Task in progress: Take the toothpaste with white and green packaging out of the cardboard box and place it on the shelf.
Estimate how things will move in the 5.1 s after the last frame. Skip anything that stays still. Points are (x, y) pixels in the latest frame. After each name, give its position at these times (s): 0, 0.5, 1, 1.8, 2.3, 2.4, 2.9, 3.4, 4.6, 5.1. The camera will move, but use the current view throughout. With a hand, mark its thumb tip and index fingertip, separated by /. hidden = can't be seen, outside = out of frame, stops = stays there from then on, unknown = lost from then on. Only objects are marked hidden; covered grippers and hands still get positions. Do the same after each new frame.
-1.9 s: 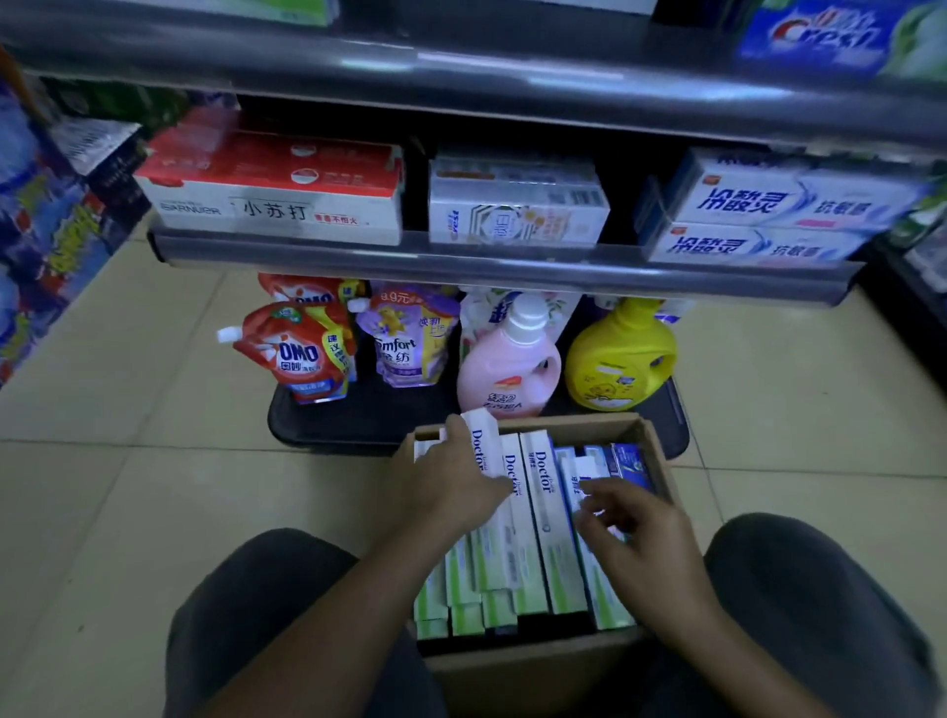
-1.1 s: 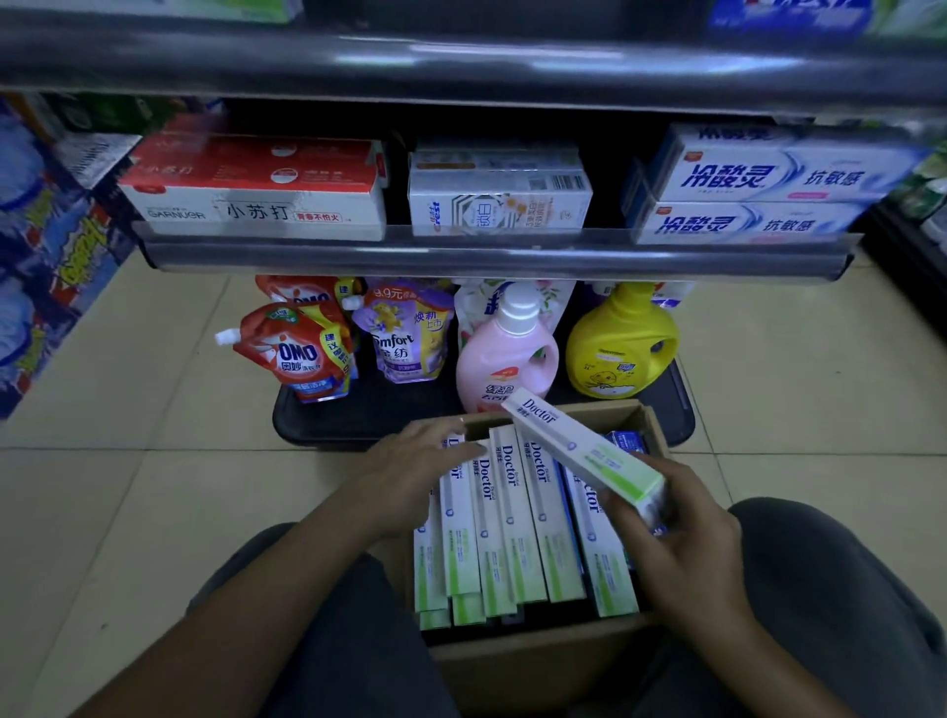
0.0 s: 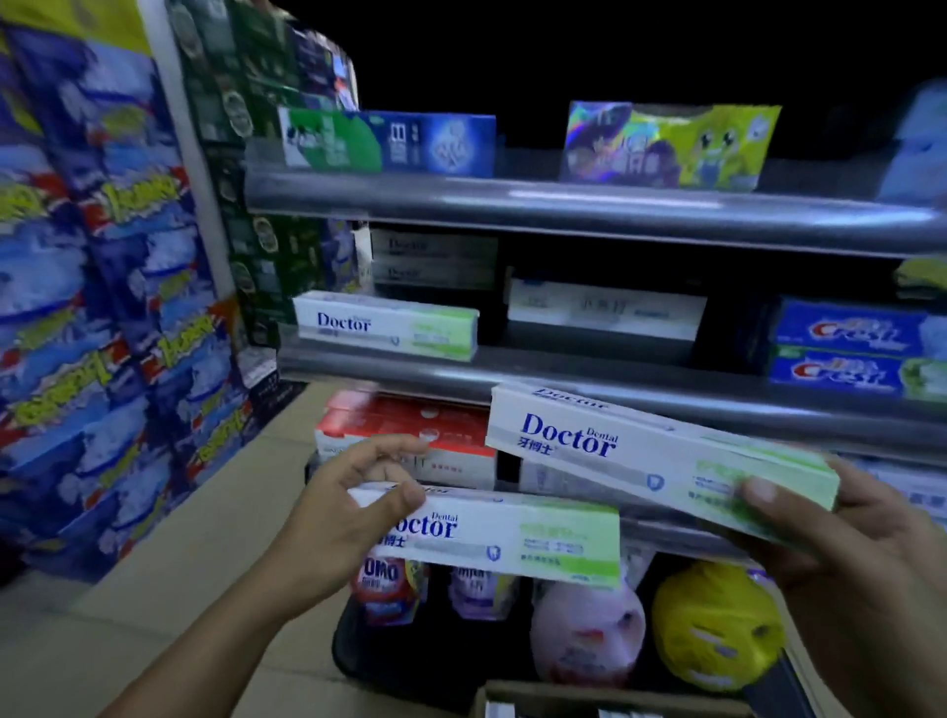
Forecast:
white and green Doctor toothpaste box: (658, 459) (410, 284) (391, 286) (399, 270) stops
white and green Doctor toothpaste box: (386, 326) (386, 326) (386, 326) (395, 306) (391, 294) stops
white and green Doctor toothpaste box: (488, 533) (373, 406) (352, 386) (345, 387) (333, 321) (345, 310) (378, 325) stops
white and green Doctor toothpaste box: outside outside outside outside outside outside outside outside (553, 693) (522, 510)
left hand: (433, 476)/(429, 454) (332, 358)/(325, 272) (337, 344)/(334, 292) (312, 342)/(278, 270) (288, 299)/(219, 298) (300, 283)/(238, 296) (310, 291)/(293, 312) (294, 323)/(259, 312) (534, 606)/(507, 579) (424, 501)/(405, 476)
right hand: (755, 502)/(736, 458) (477, 296)/(490, 270) (433, 289)/(477, 255) (447, 301)/(466, 243) (433, 283)/(442, 320) (419, 304)/(441, 302) (430, 326)/(453, 301) (490, 358)/(512, 316) outside/(580, 712) (613, 546)/(596, 510)

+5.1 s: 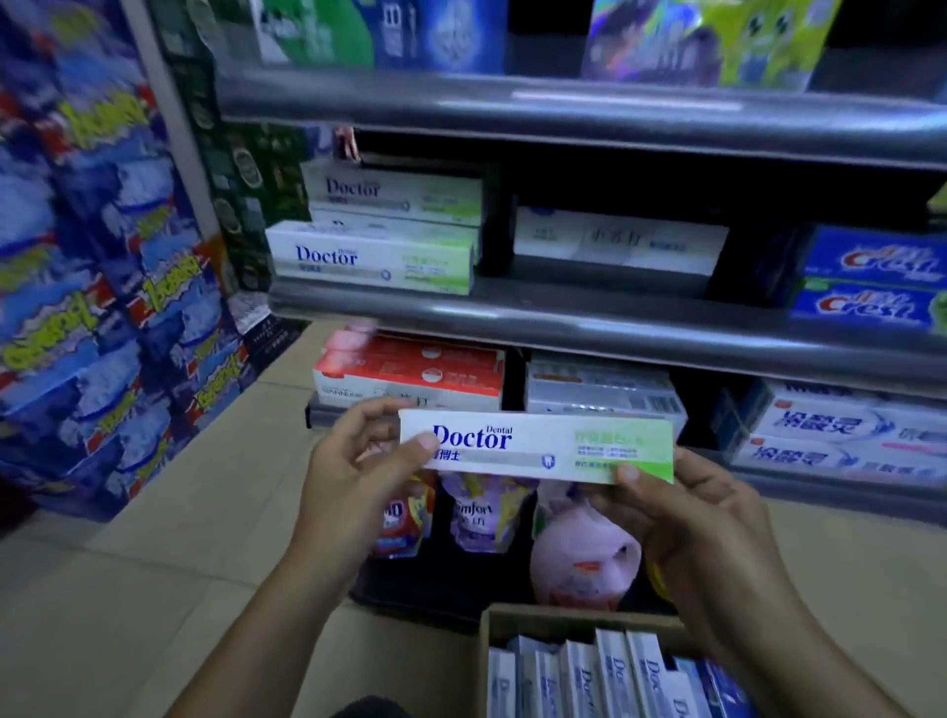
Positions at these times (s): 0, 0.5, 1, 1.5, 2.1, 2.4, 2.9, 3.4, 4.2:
white and green Doctor toothpaste box: (370, 259) (370, 259) (370, 259) (391, 241) (394, 242) (394, 242) hidden hidden hidden
white and green Doctor toothpaste box: (536, 446) (357, 180) (360, 208) (385, 196) (387, 203) hidden hidden hidden hidden
white and green Doctor toothpaste box: (651, 678) (651, 678) (651, 678) (651, 678) (651, 678) (651, 678) (651, 678) (736, 660) (844, 664)
white and green Doctor toothpaste box: (617, 677) (617, 677) (617, 677) (617, 677) (617, 677) (617, 677) (617, 677) (617, 677) outside
left hand: (431, 439)/(410, 415) (272, 205)/(247, 176) (294, 243)/(275, 211) (330, 214)/(299, 208) (334, 280)/(323, 259) (552, 583)/(560, 549) (629, 693)/(666, 685) (617, 609)/(616, 616) (596, 665)/(629, 647)
right hand: (627, 481)/(607, 447) (451, 211)/(475, 171) (440, 249)/(471, 198) (476, 240)/(489, 234) (521, 298)/(535, 278) (657, 547)/(659, 525) (745, 710)/(750, 685) (757, 697)/(750, 635) outside/(892, 674)

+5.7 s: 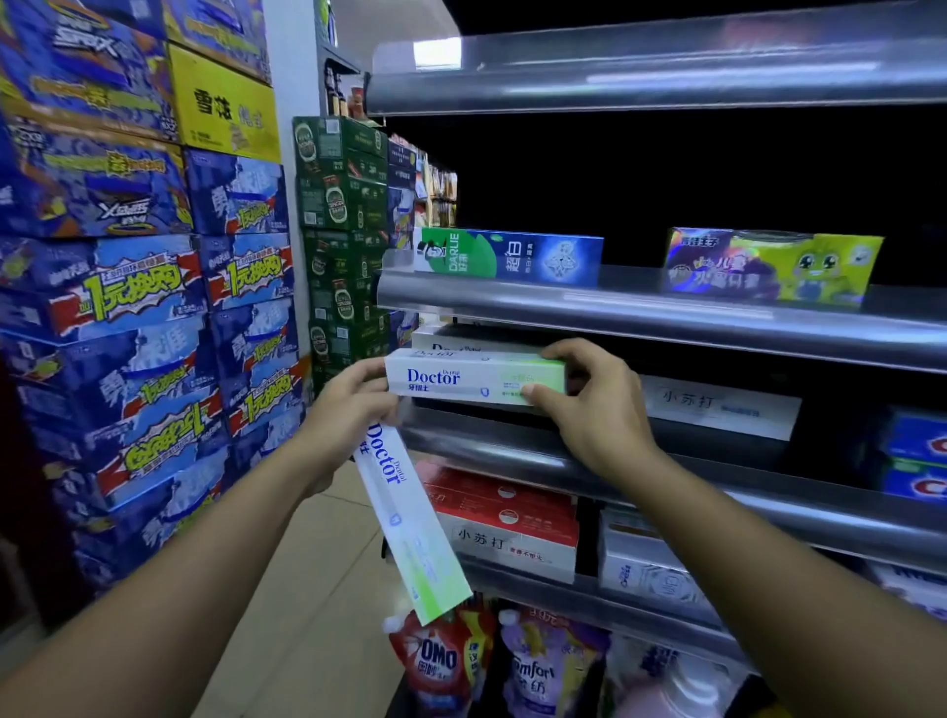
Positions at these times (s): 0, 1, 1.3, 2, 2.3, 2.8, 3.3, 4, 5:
white and green Doctor toothpaste box: (476, 376) (471, 414) (471, 414) (488, 395) (478, 389) stops
white and green Doctor toothpaste box: (411, 518) (472, 374) (479, 371) (487, 357) stops
white and green Doctor toothpaste box: outside outside outside outside outside outside outside outside (783, 638)
left hand: (389, 420)/(411, 375) (405, 347)/(388, 353) (415, 370)/(401, 349) (429, 366)/(406, 358) (426, 435)/(418, 412) outside outside outside (574, 674)/(555, 595)
right hand: (524, 385)/(541, 357) (540, 397)/(571, 361) (534, 398)/(557, 363) (557, 388)/(566, 341) (635, 469)/(638, 425) outside outside outside outside/(882, 641)

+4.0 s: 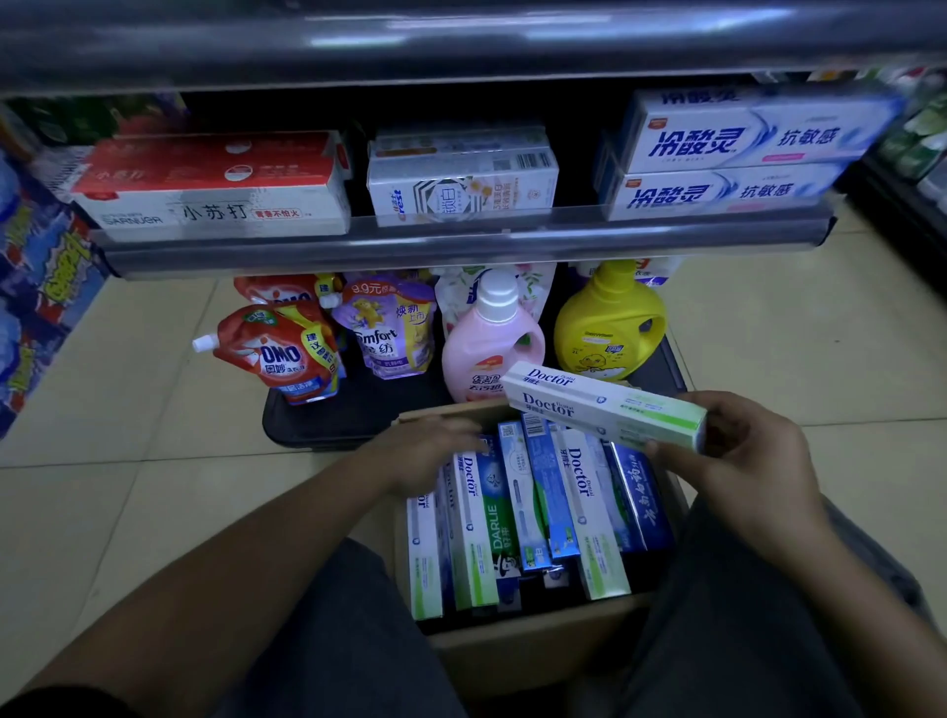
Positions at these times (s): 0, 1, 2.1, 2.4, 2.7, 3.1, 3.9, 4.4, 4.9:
white and green Doctor toothpaste box: (604, 407) (433, 116) outside outside outside outside outside outside outside
white and green Doctor toothpaste box: (473, 530) (322, 333) outside (2, 113) outside outside outside outside outside
left hand: (423, 464)/(481, 447) (270, 293)/(248, 223) outside outside outside outside outside outside (426, 459)/(453, 445)
right hand: (646, 452)/(664, 413) (594, 207)/(597, 135) outside outside outside outside outside outside (567, 383)/(566, 377)

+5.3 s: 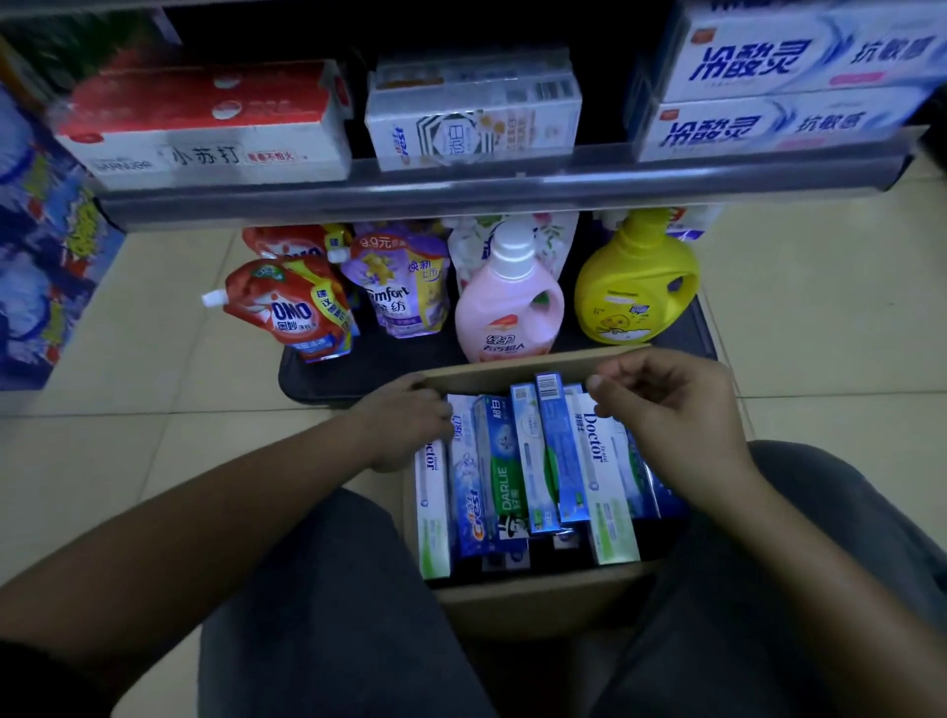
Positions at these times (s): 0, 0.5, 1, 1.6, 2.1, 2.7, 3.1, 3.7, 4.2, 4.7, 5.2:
white and green Doctor toothpaste box: (432, 503) (484, 434) (728, 299) (787, 318) (729, 230) hidden outside outside hidden hidden outside
white and green Doctor toothpaste box: (604, 481) (604, 481) (604, 481) (610, 485) (579, 399) outside outside outside outside outside outside
left hand: (421, 436)/(453, 437) (406, 413)/(437, 390) (520, 335)/(531, 304) (594, 452)/(608, 403) (556, 327)/(539, 288) outside outside outside outside outside outside
right hand: (591, 380)/(596, 383) (580, 390)/(579, 372) (780, 332)/(797, 297) (854, 347)/(852, 316) (849, 267)/(827, 230) outside outside outside outside outside outside

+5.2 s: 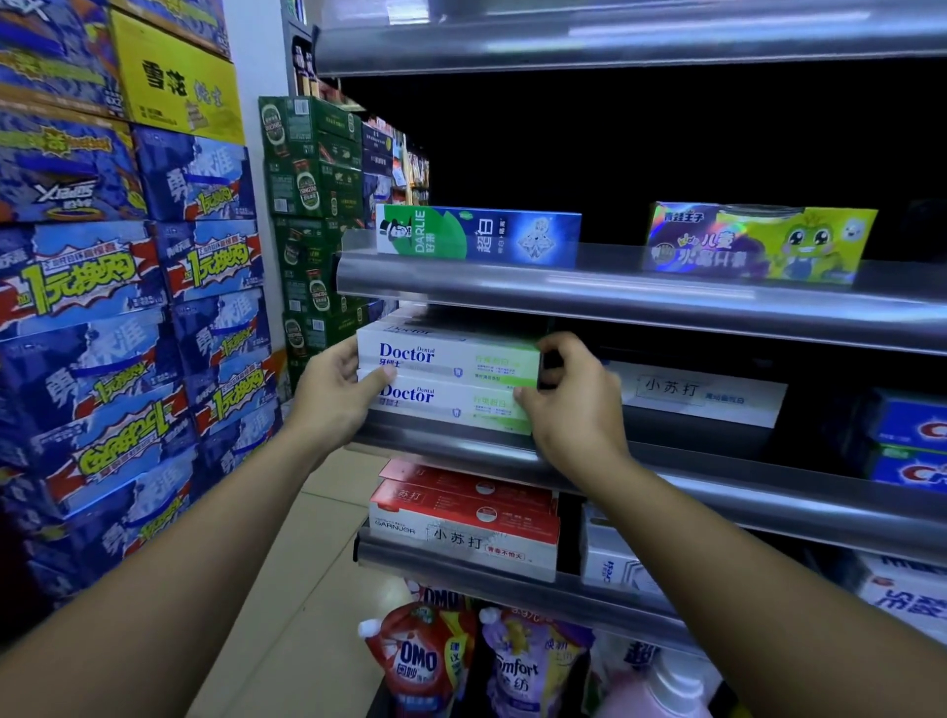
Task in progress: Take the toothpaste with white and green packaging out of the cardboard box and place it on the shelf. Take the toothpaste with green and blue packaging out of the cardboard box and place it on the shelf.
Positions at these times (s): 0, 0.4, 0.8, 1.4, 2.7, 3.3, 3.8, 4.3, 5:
white and green Doctor toothpaste box: (450, 403) (457, 389) (418, 374) stops
green and blue Darlie toothpaste box: outside outside outside outside outside outside outside (649, 426) (493, 151)
green and blue Darlie toothpaste box: outside outside outside outside outside outside outside (462, 591) (365, 327)
left hand: (392, 372)/(389, 340) (401, 361)/(394, 351) (494, 579)/(487, 554) outside outside outside outside (439, 457)/(465, 378) (399, 177)/(402, 146)
right hand: (519, 385)/(534, 347) (536, 384)/(547, 345) (730, 609)/(743, 585) outside outside outside outside (767, 459)/(711, 410) (549, 174)/(606, 134)

